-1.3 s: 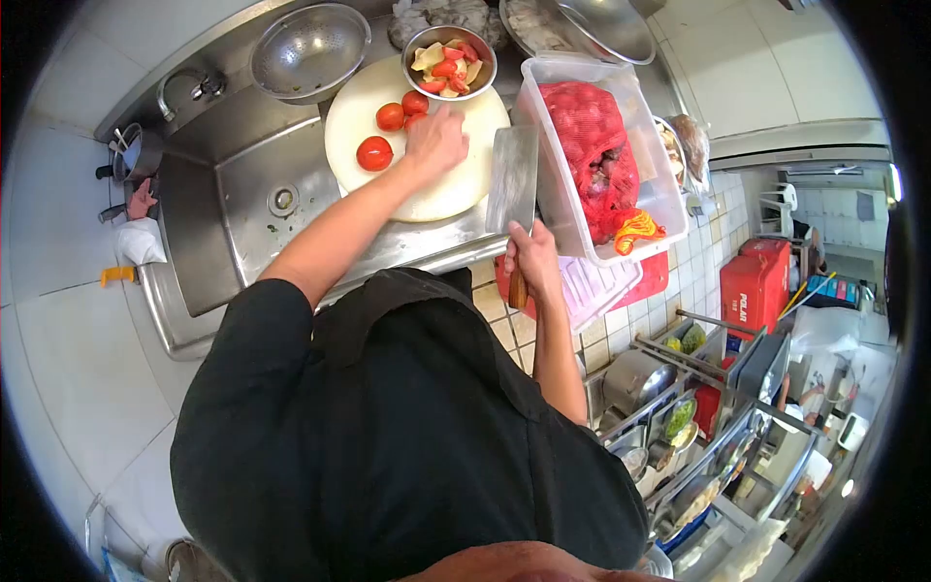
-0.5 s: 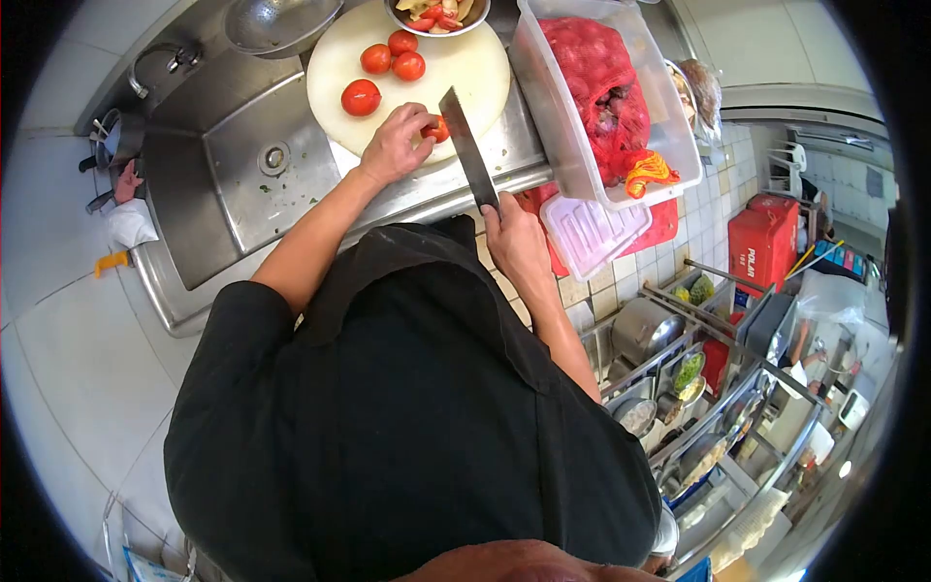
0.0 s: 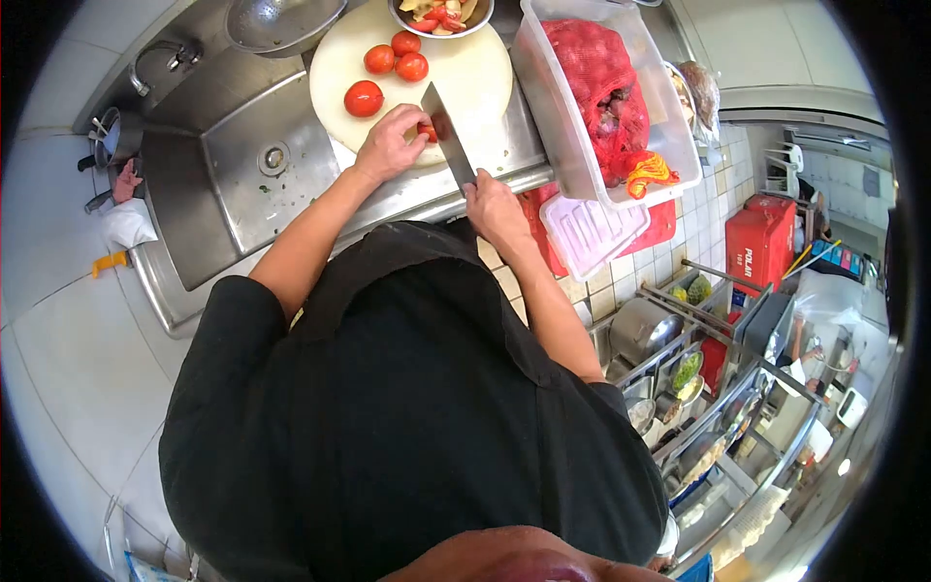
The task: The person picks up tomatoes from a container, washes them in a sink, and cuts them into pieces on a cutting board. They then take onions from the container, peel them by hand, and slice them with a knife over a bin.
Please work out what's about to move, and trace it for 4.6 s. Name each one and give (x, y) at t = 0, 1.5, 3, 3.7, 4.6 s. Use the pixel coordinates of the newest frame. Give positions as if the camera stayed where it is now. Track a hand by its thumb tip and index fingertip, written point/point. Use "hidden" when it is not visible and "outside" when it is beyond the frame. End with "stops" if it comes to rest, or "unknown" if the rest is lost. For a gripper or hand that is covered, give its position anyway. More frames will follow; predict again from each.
steel cleaver with wooden handle: (452, 151) (492, 129) (471, 185) (461, 156) (460, 144)
small red tomato: (429, 131) (430, 100) (460, 91) (429, 129) (426, 135)
left hand: (422, 136)/(426, 123) (426, 118)/(420, 102) (456, 87)/(454, 73) (421, 136)/(423, 124) (425, 146)/(425, 124)
right hand: (468, 185)/(479, 185) (502, 164)/(507, 172) (486, 217)/(488, 217) (475, 195)/(487, 200) (474, 178)/(477, 183)

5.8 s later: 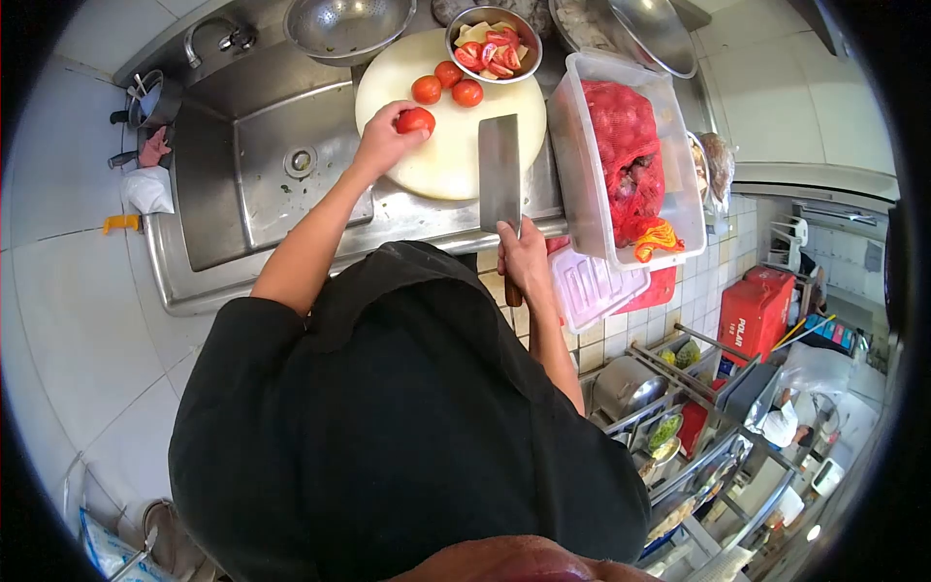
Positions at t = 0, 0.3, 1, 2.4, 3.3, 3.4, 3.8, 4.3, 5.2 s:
steel cleaver with wooden handle: (500, 188) (489, 196) (445, 178) (424, 165) (400, 158) (396, 155) (403, 173) (446, 206) (488, 196)
large red tomato: (415, 124) (420, 142) (424, 169) (400, 147) (387, 149) (384, 148) (386, 147) (433, 119) (441, 127)
left hand: (421, 131)/(418, 106) (414, 142)/(422, 120) (424, 180)/(425, 154) (397, 164)/(395, 141) (388, 163)/(380, 150) (386, 162)/(378, 149) (382, 162)/(375, 152) (437, 157)/(428, 129) (440, 145)/(439, 129)
right hand: (501, 225)/(500, 231) (493, 231)/(500, 229) (464, 222)/(474, 224) (446, 205)/(455, 206) (424, 196)/(436, 197) (421, 194)/(433, 196) (426, 210)/(436, 208) (456, 230)/(461, 240) (489, 231)/(490, 234)

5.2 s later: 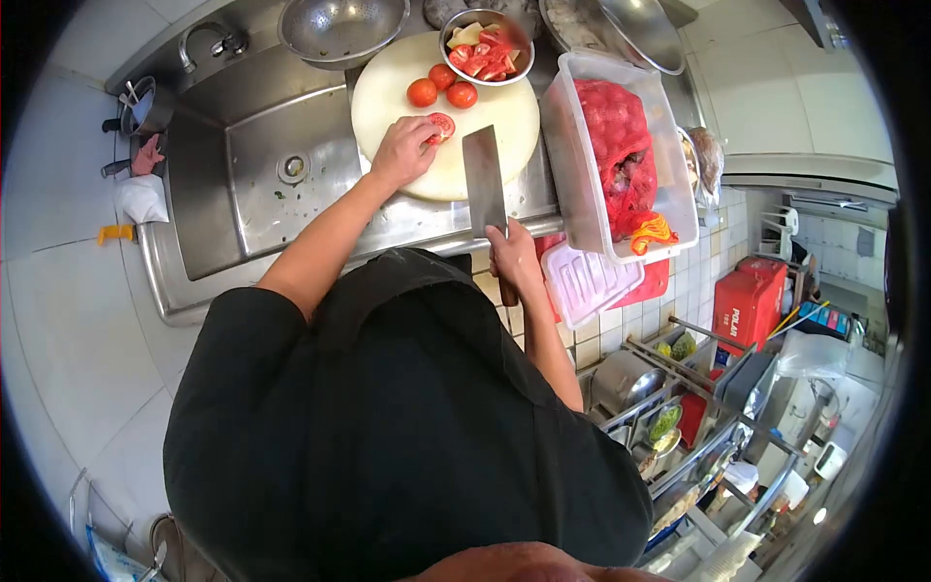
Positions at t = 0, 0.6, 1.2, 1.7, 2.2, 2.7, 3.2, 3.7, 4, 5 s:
steel cleaver with wooden handle: (486, 195) (477, 181) (450, 157) (443, 161) (502, 199) (482, 181) (506, 192) (476, 187) (463, 193) (443, 178)
large red tomato: (438, 128) (443, 142) (443, 143) (433, 153) (446, 143) (469, 113) hidden hidden hidden hidden
small red tomato: (422, 93) (422, 93) (422, 93) (422, 93) (422, 93) (422, 93) (425, 92) (427, 149) (423, 160) (426, 160)
left hand: (437, 147)/(436, 130) (430, 160)/(437, 148) (435, 160)/(438, 148) (428, 165)/(430, 155) (435, 156)/(438, 136) (480, 120)/(485, 111) (428, 109)/(424, 77) (421, 166)/(427, 132) (412, 175)/(426, 156) (420, 167)/(423, 152)
right hand: (489, 229)/(489, 233) (488, 220)/(498, 222) (472, 200)/(479, 202) (468, 198)/(475, 206) (508, 232)/(511, 241) (487, 209)/(490, 217) (506, 225)/(506, 233) (484, 225)/(489, 228) (477, 236)/(487, 235) (457, 214)/(466, 216)

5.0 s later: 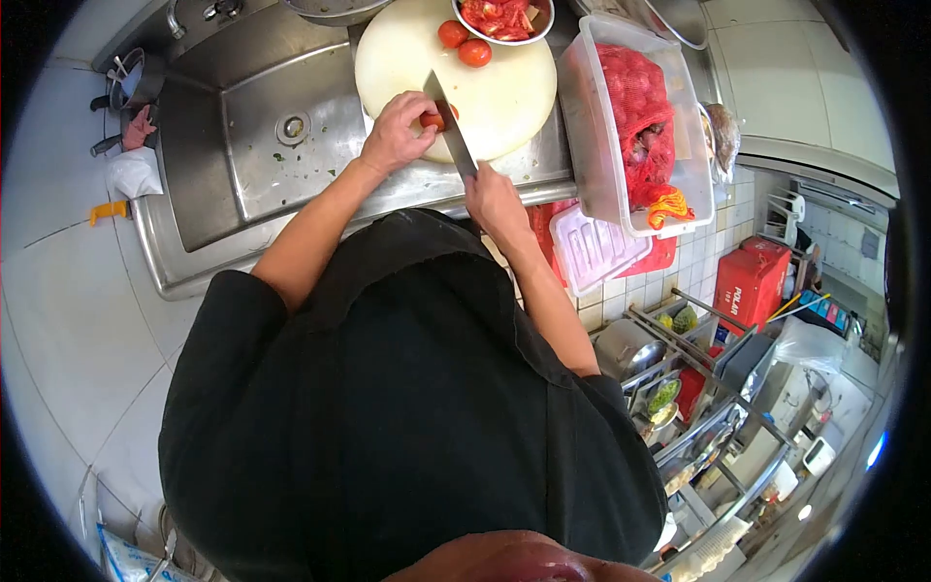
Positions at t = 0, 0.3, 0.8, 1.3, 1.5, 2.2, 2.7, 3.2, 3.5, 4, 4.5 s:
steel cleaver with wooden handle: (455, 138) (465, 153) (448, 156) (443, 154) (436, 151) (513, 135) (489, 133) (483, 133) (488, 139) (490, 162) (551, 106)
small red tomato: (436, 119) (422, 125) (419, 125) (417, 133) (415, 133) (471, 96) (475, 108) (461, 119) (461, 119) (479, 107) (542, 2)
left hand: (431, 126)/(433, 110) (412, 144)/(416, 125) (412, 142)/(415, 125) (412, 145)/(413, 126) (410, 147)/(412, 128) (467, 111)/(465, 98) (467, 123)/(468, 112) (460, 127)/(463, 116) (456, 129)/(456, 120) (492, 115)/(490, 101) (549, 0)/outside
right hand: (469, 177)/(478, 178) (484, 196)/(493, 197) (469, 196)/(479, 199) (467, 198)/(479, 204) (461, 195)/(471, 197) (527, 174)/(534, 179) (507, 174)/(513, 177) (506, 178)/(512, 186) (502, 170)/(512, 172) (496, 189)/(498, 196) (546, 140)/(544, 146)

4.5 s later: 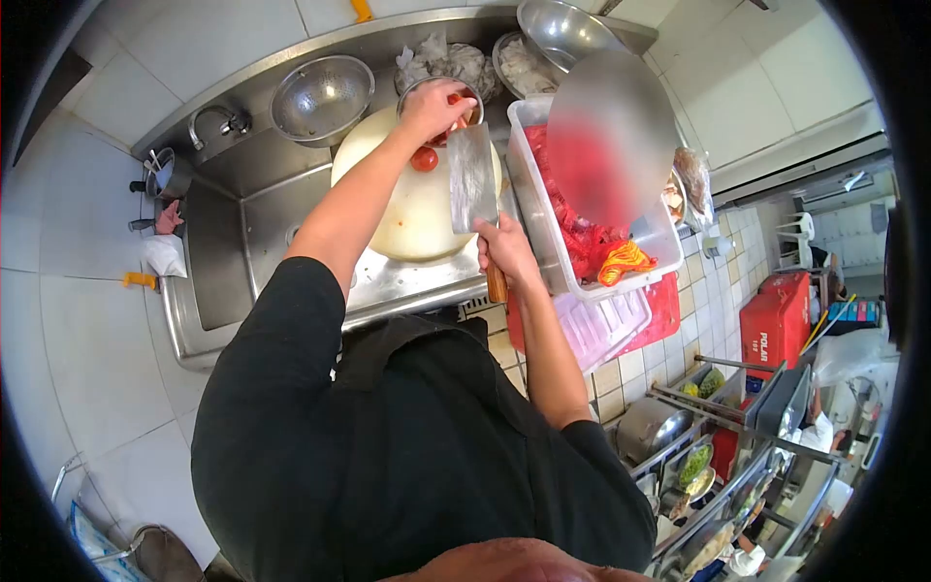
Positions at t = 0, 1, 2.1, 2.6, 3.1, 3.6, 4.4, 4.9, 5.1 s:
steel cleaver with wooden handle: (474, 192) (469, 245) (415, 250) (411, 239) (406, 250) (436, 225) (461, 235) (438, 234) (458, 184)
small red tomato: (436, 138) (398, 196) (409, 219) (403, 225) (410, 229) (433, 204) (432, 208) (450, 176) (467, 110)
left hand: (464, 99)/(462, 92) (378, 195)/(386, 183) (390, 225)/(387, 210) (382, 238)/(384, 225) (385, 238)/(387, 226) (410, 221)/(407, 207) (411, 216)/(409, 205) (442, 172)/(443, 166) (458, 94)/(460, 91)
right hand: (474, 223)/(475, 229) (469, 277)/(480, 278) (428, 287)/(438, 286) (424, 274)/(436, 279) (422, 290)/(433, 294) (445, 259)/(458, 260) (463, 263)/(469, 273) (440, 256)/(444, 264) (457, 214)/(460, 224)

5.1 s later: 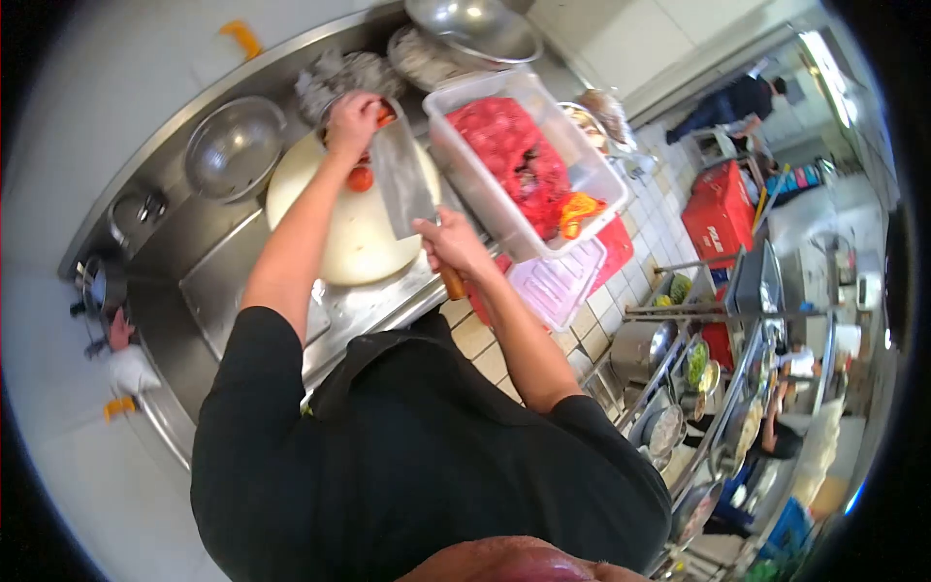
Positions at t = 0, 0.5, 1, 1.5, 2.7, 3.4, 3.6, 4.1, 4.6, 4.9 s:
steel cleaver with wooden handle: (407, 192) (428, 253) (429, 255) (402, 260) (378, 254) (383, 270) (365, 264) (364, 269) (386, 245) (430, 244)
small red tomato: (359, 179) (362, 178) (340, 222) (369, 248) (343, 245) (337, 254) (337, 257) (340, 260) (345, 247) (382, 227)
left hand: (375, 103)/(376, 99) (378, 188)/(358, 172) (320, 221)/(338, 213) (363, 244)/(360, 237) (350, 259)/(343, 245) (343, 265)/(334, 251) (343, 268)/(336, 255) (343, 270)/(338, 258) (350, 255)/(348, 240) (370, 239)/(386, 219)
right hand: (416, 222)/(421, 230) (437, 284)/(440, 282) (437, 285)/(443, 288) (421, 292)/(433, 289) (405, 288)/(417, 285) (414, 298)/(423, 296) (397, 293)/(409, 293) (397, 299)/(409, 298) (408, 276)/(417, 275) (440, 276)/(447, 275)

